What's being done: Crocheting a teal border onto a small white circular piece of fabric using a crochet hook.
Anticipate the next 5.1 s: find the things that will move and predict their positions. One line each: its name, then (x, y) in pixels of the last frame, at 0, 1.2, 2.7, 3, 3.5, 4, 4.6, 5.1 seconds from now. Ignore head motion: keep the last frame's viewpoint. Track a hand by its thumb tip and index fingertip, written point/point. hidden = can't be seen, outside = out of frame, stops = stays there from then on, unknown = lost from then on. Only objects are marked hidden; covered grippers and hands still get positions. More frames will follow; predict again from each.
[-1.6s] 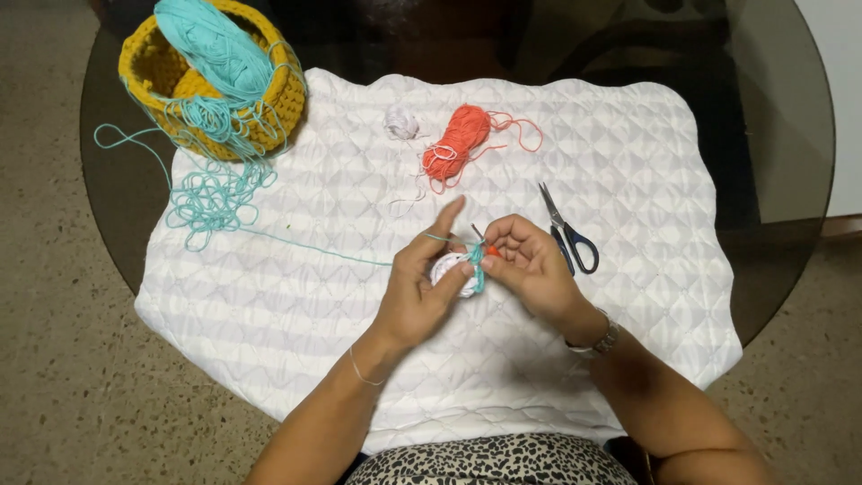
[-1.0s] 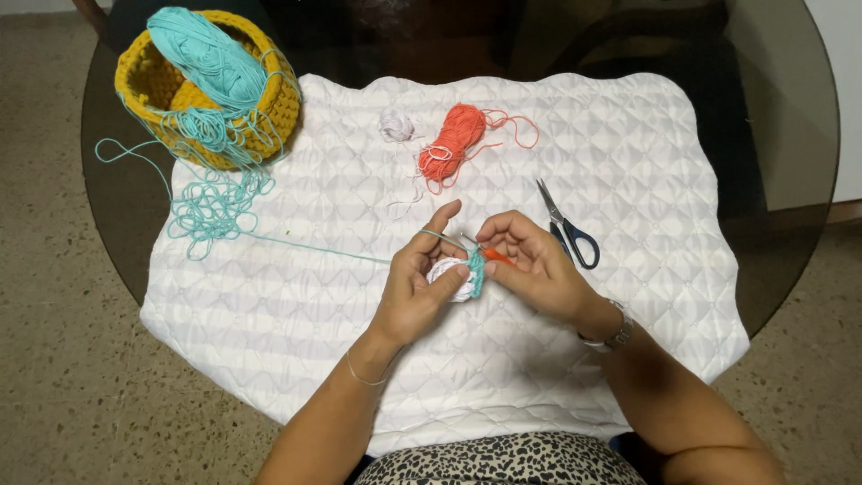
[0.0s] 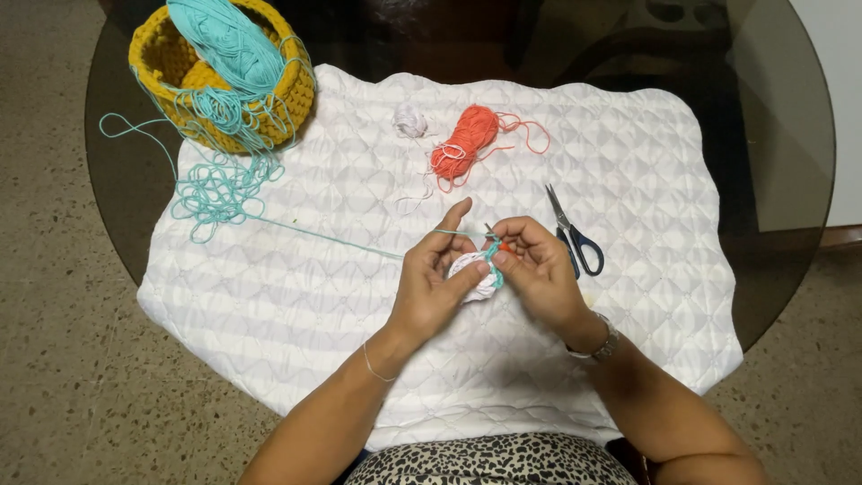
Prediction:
white crochet circle with teal border: (475, 275) (482, 280) (483, 295) (479, 294) (483, 292) (482, 288) (467, 261) (461, 260)
orange-handled crochet hook: (505, 248) (511, 252) (505, 268) (501, 271) (510, 265) (509, 267) (505, 266) (488, 272)
left hand: (490, 266)/(467, 201) (501, 286)/(466, 195) (481, 276)/(473, 204) (477, 269)/(479, 217) (475, 261)/(475, 218) (486, 291)/(472, 201) (482, 265)/(463, 206) (476, 258)/(462, 209)
right hand: (494, 253)/(491, 234) (498, 261)/(494, 237) (488, 287)/(492, 246) (485, 287)/(487, 249) (497, 278)/(496, 246) (492, 277)/(496, 245) (501, 251)/(498, 237) (490, 253)/(487, 246)

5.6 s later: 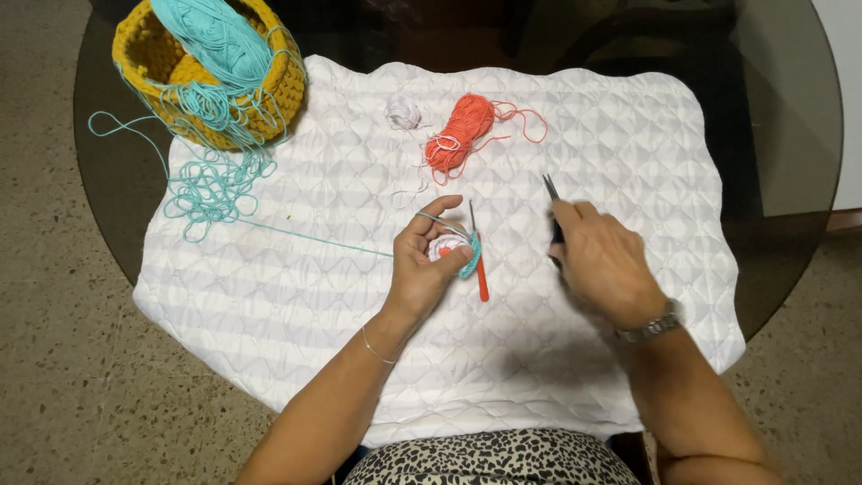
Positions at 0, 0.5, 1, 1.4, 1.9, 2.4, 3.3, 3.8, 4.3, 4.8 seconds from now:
white crochet circle with teal border: (454, 255) (456, 266) (457, 277) (456, 274) (454, 274) (454, 274) (450, 257) (461, 264) (460, 254) (451, 258)
orange-handled crochet hook: (480, 259) (483, 269) (484, 282) (484, 284) (484, 282) (483, 277) (488, 238) (498, 246) (491, 245) (485, 244)
scissors with dark blue handles: (559, 222) (569, 224) (524, 271) (513, 267) (510, 268) (571, 219) (578, 196) stops
left hand: (471, 250)/(454, 200) (475, 267)/(468, 203) (474, 281)/(474, 216) (468, 275)/(477, 218) (465, 273)/(473, 221) (468, 269)/(474, 220) (462, 250)/(445, 191) (464, 257)/(429, 181) (465, 249)/(421, 185) (459, 245)/(447, 192)
right hand: (556, 250)/(557, 221) (584, 231)/(559, 209) (542, 283)/(509, 256) (531, 272)/(496, 256) (527, 276)/(501, 257) (553, 257)/(564, 199) (501, 239)/(476, 246) (502, 249)/(481, 234) (506, 242)/(461, 232) (522, 236)/(478, 239)

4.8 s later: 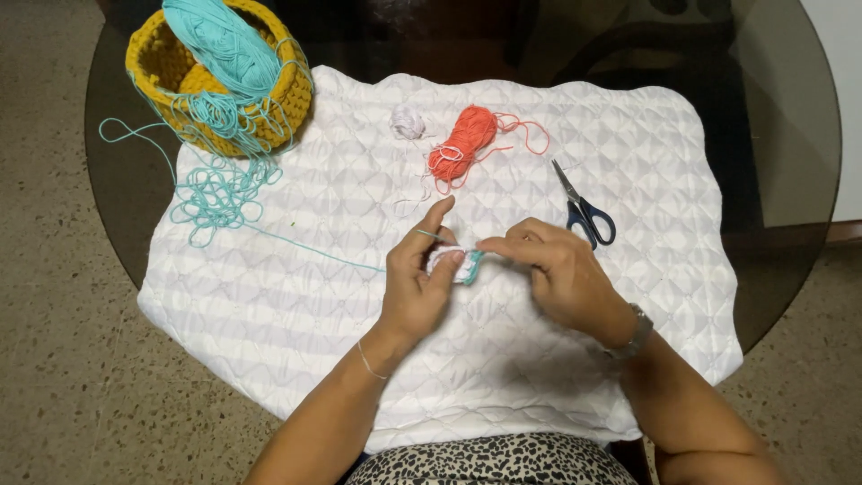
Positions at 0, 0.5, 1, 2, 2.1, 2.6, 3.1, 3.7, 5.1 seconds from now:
white crochet circle with teal border: (454, 265) (464, 273) (453, 274) (450, 270) (449, 271) (450, 271) (452, 273) (453, 277) (481, 289)
orange-handled crochet hook: (488, 252) (500, 246) (513, 241) (510, 242) (510, 242) (509, 242) (509, 244) (507, 248) (509, 267)
left hand: (461, 252)/(451, 200) (470, 258)/(471, 214) (463, 254)/(449, 201) (460, 248)/(471, 235) (457, 247)/(470, 237) (462, 249)/(472, 239) (464, 250)/(474, 241) (470, 256)/(476, 242) (460, 312)/(459, 275)
right hand: (525, 245)/(480, 247) (504, 250)/(464, 240) (536, 249)/(489, 239) (539, 248)/(495, 237) (540, 245)/(496, 236) (536, 245)/(491, 238) (531, 247)/(492, 242) (522, 246)/(489, 246) (493, 283)/(494, 249)

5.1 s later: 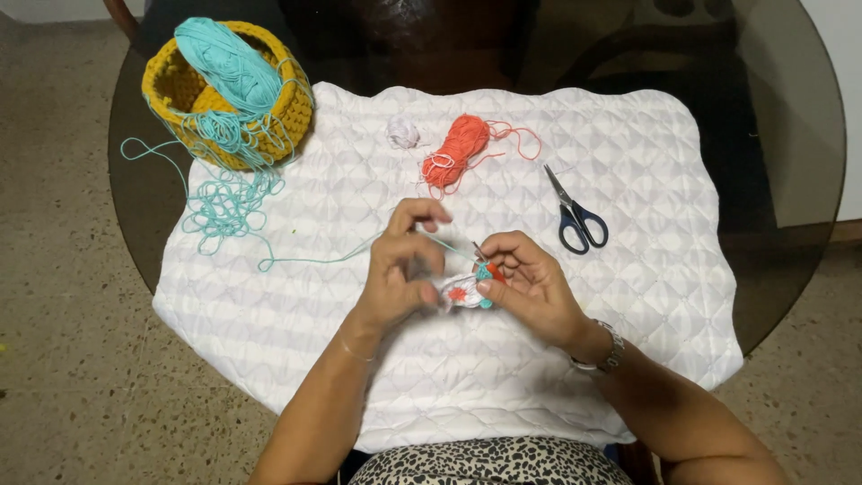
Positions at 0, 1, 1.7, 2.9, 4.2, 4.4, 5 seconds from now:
white crochet circle with teal border: (466, 290) (452, 276) (446, 260) (441, 284) (457, 282) (446, 282) (450, 265)
orange-handled crochet hook: (493, 268) (506, 247) (498, 247) (506, 247) (490, 263) (502, 250) (488, 258)
left hand: (435, 310)/(441, 276) (457, 263)/(443, 201) (451, 249)/(431, 199) (454, 262)/(454, 221) (458, 269)/(436, 197) (450, 262)/(434, 197) (456, 261)/(443, 210)
right hand: (478, 284)/(479, 251) (503, 254)/(469, 250) (501, 251)/(466, 249) (524, 247)/(481, 250) (489, 270)/(473, 240) (505, 252)/(467, 257) (501, 253)/(464, 249)

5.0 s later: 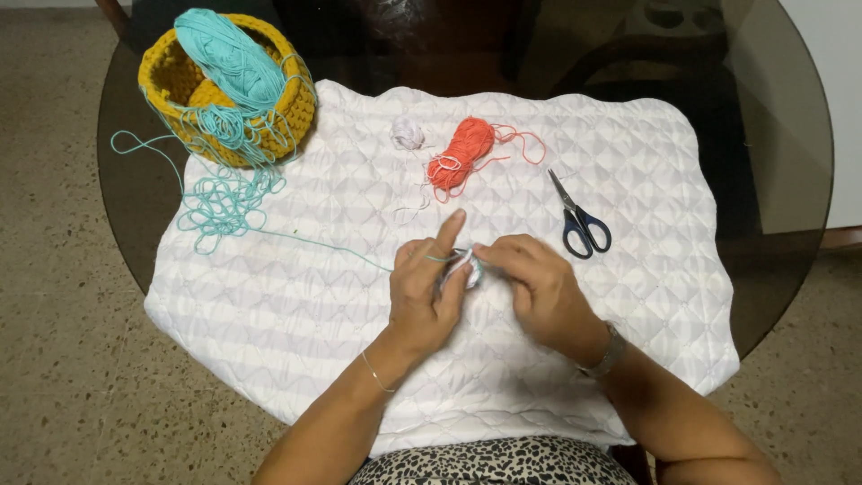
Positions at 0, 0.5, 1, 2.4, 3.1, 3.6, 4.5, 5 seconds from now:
white crochet circle with teal border: (462, 269) (464, 287) (453, 283) (467, 284) (480, 288) (459, 280) (453, 288) (461, 294)
orange-handled crochet hook: (501, 262) (489, 269) (515, 248) (493, 265) (496, 264) (499, 264) (515, 250) (484, 267)
left hand: (468, 266)/(457, 214) (479, 273)/(474, 227) (462, 262)/(453, 210) (476, 275)/(463, 211) (485, 276)/(460, 221) (465, 265)/(467, 216) (466, 269)/(465, 219) (468, 276)/(456, 210)
right hand: (513, 257)/(475, 253) (494, 264)/(460, 255) (535, 249)/(492, 248) (493, 272)/(478, 246) (511, 265)/(477, 258) (518, 263)/(480, 257) (538, 248)/(498, 252) (488, 275)/(476, 256)

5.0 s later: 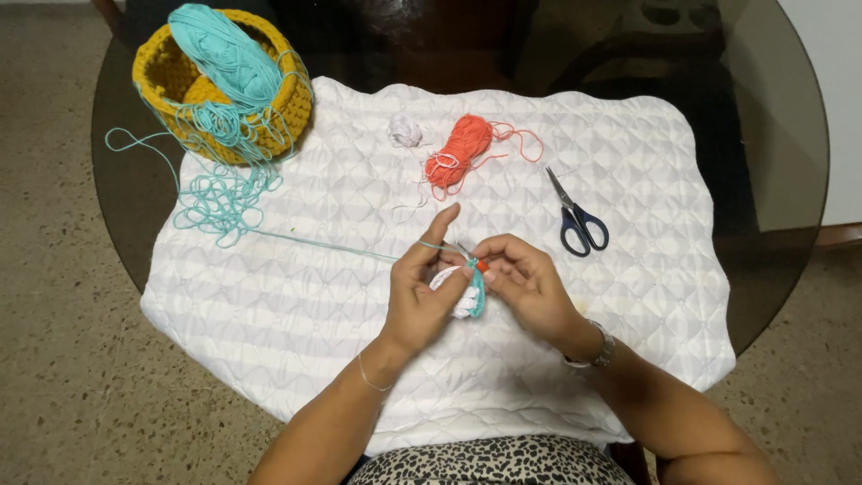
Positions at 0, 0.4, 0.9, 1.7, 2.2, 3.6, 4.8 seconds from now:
white crochet circle with teal border: (459, 292) (441, 300) (467, 280) (471, 283) (462, 276) (456, 287) (451, 294)
orange-handled crochet hook: (482, 265) (519, 254) (493, 257) (500, 259) (512, 250) (483, 261) (518, 247)
left hand: (466, 274)/(453, 208) (452, 280)/(478, 244) (484, 274)/(461, 208) (471, 270)/(446, 201) (462, 263)/(443, 201) (468, 265)/(441, 205) (458, 271)/(459, 223)
right hand: (485, 273)/(473, 254) (535, 254)/(494, 260) (487, 261)/(476, 239) (489, 270)/(485, 240) (511, 256)/(479, 251) (478, 264)/(464, 244) (534, 256)/(496, 251)

